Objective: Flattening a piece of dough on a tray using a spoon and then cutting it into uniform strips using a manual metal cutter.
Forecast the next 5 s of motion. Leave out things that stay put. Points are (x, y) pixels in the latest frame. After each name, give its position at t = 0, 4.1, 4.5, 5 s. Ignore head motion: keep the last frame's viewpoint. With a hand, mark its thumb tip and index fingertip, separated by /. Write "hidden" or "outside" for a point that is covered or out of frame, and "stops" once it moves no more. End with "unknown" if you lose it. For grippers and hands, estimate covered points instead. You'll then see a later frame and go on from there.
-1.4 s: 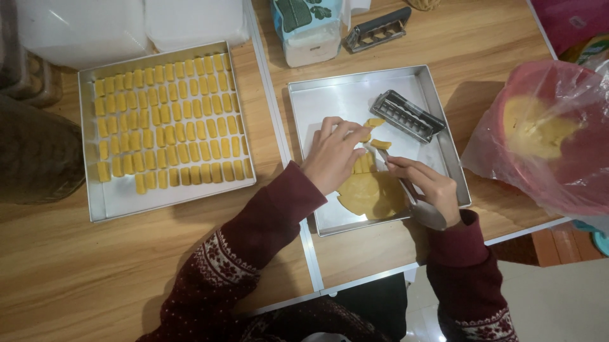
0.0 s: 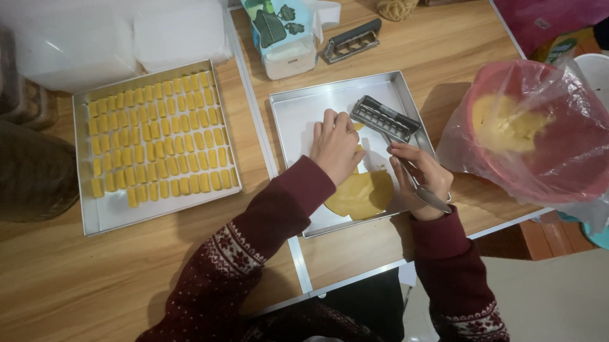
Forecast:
metal spoon: (419, 188) (450, 199) (443, 211) (431, 201)
short yellow dough strip: hidden (386, 177) (372, 190) (364, 186)
right hand: (394, 156)/(392, 151) (427, 190)/(432, 152) (418, 201)/(422, 158) (401, 193)/(400, 161)

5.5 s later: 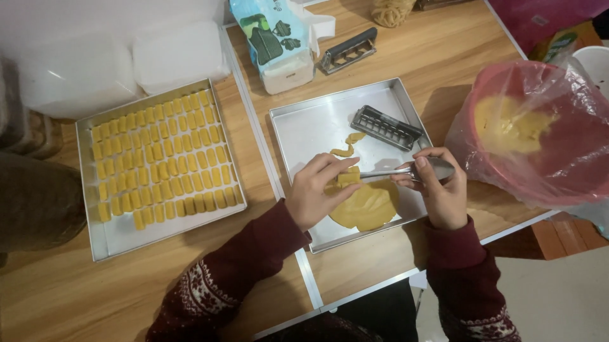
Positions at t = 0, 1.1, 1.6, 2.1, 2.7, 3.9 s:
metal spoon: (403, 171) (403, 174) (409, 175) (410, 174) (407, 179) (395, 189)
short yellow dough strip: (349, 178) (347, 184) (356, 188) (356, 188) (360, 209) (360, 237)
left hand: (357, 184)/(356, 164) (358, 188)/(357, 174) (360, 198)/(360, 179) (361, 205)/(362, 178) (355, 229)/(371, 202) (351, 261)/(376, 234)
right hand: (420, 158)/(416, 155) (415, 161)/(411, 157) (422, 157)/(424, 149) (422, 156)/(425, 146) (409, 162)/(414, 149) (391, 175)/(394, 161)

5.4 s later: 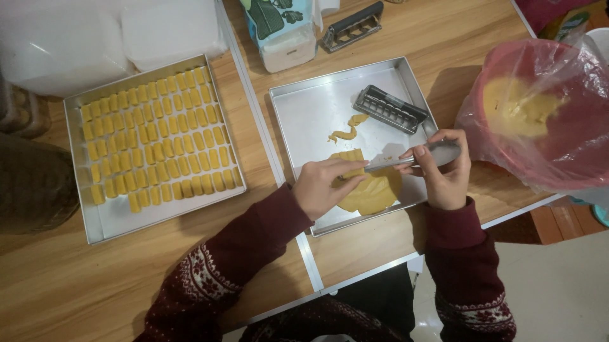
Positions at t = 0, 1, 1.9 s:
metal spoon: (410, 161) (413, 159) (424, 154)
right hand: (421, 146)/(434, 137) (424, 144)/(437, 135) (444, 138)/(459, 135)

